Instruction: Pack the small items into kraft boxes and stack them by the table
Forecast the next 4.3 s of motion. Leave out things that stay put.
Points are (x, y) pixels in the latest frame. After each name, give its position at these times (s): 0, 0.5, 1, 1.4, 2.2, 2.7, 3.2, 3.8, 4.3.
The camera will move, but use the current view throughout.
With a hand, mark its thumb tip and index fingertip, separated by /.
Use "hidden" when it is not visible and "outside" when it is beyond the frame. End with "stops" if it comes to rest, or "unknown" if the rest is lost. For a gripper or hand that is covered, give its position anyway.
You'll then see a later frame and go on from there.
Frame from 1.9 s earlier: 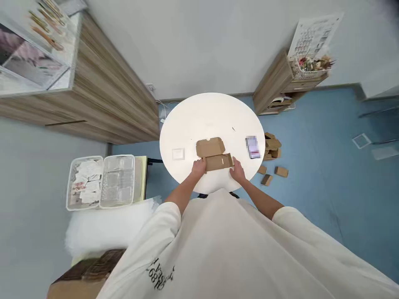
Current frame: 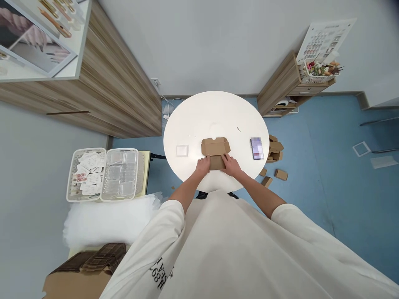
small white packet: (182, 150) (182, 150) (182, 151) (187, 149) (224, 163) stops
left hand: (208, 172)/(210, 155) (191, 154)/(188, 151) (183, 153)/(177, 152) (185, 151)/(185, 149) (216, 163)/(217, 160) (202, 154)/(201, 152) (203, 152)/(205, 151) (200, 145)/(204, 149) (202, 143)/(207, 147)
right hand: (222, 170)/(222, 157) (222, 169)/(220, 155) (223, 169)/(221, 155) (222, 169)/(221, 155) (222, 170)/(221, 157) (222, 170)/(221, 157) (227, 150)/(226, 148) (235, 141)/(227, 144) (235, 141)/(227, 143)

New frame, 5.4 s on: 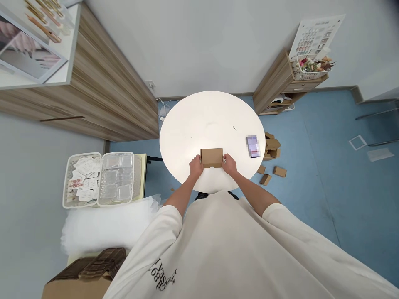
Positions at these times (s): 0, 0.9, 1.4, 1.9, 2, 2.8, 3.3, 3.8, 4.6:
left hand: (201, 164)/(202, 159) (201, 157)/(198, 148) (200, 154)/(200, 150) (200, 154)/(202, 149) (200, 154)/(202, 149) (200, 154)/(202, 149) (201, 163)/(201, 149) (202, 163)/(202, 155) (204, 168)/(197, 158)
right hand: (223, 162)/(223, 159) (222, 157)/(221, 148) (223, 153)/(222, 147) (223, 152)/(221, 146) (223, 152)/(221, 146) (223, 152)/(220, 146) (218, 159)/(220, 147) (218, 159)/(220, 150) (218, 167)/(219, 162)

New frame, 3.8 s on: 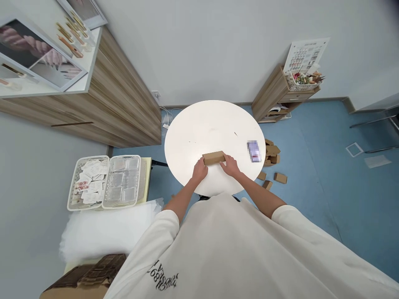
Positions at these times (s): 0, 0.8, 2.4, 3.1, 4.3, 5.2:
kraft cardboard box: (213, 158) (213, 164) (295, 150) (300, 152) hidden hidden
left hand: (206, 167)/(206, 158) (208, 171)/(201, 162) (286, 157)/(286, 145) (280, 159)/(280, 148) (214, 175)/(209, 163) (175, 188)/(168, 181)
right hand: (221, 162)/(223, 154) (222, 170)/(222, 165) (303, 159)/(305, 153) (297, 163)/(295, 158) (230, 167)/(227, 160) (191, 175)/(187, 171)

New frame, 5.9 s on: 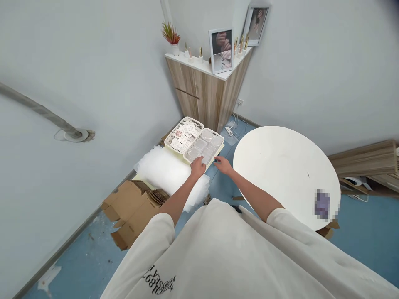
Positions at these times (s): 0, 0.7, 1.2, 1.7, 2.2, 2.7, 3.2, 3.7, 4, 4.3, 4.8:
clear hinged plastic case: hidden (202, 160) (219, 157) (259, 172) (279, 185) stops
left hand: (203, 164)/(204, 157) (197, 165)/(201, 159) (215, 162)/(217, 153) (255, 174)/(259, 168) (276, 192)/(277, 185) (274, 190)/(274, 184) (278, 193)/(276, 185) (279, 185)/(277, 183) stops
right hand: (215, 163)/(214, 158) (202, 166)/(204, 160) (219, 163)/(221, 156) (259, 179)/(260, 172) (282, 192)/(278, 186) (287, 198)/(286, 192) (284, 196)/(284, 190) (289, 189)/(285, 187) stops

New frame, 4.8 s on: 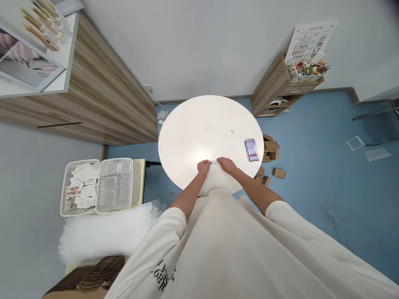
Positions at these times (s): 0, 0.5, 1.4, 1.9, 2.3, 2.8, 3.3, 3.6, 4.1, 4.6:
left hand: (211, 162)/(209, 159) (212, 170)/(208, 162) (207, 170)/(204, 163) (180, 172)/(179, 167) (142, 184)/(141, 178) (99, 197)/(97, 190) (88, 196)/(87, 190) (87, 196)/(87, 191) (89, 198)/(89, 192) (88, 202)/(87, 196)

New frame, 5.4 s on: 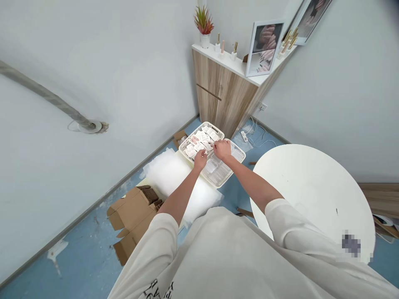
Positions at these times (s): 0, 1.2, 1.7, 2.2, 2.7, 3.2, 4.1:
card of dark press-on nails: (212, 146) (302, 192) (367, 247) (351, 244) (340, 237) (338, 233) (338, 233)
left hand: (205, 155)/(206, 151) (276, 180)/(276, 178) (312, 214)/(316, 213) (299, 222)/(299, 215) (294, 224)/(294, 216) (295, 214)/(294, 206) (301, 212)/(304, 207)
right hand: (215, 145)/(214, 147) (289, 187)/(286, 188) (323, 225)/(322, 225) (310, 233)/(311, 234) (303, 231)/(301, 231) (310, 226)/(307, 218) (323, 219)/(315, 214)

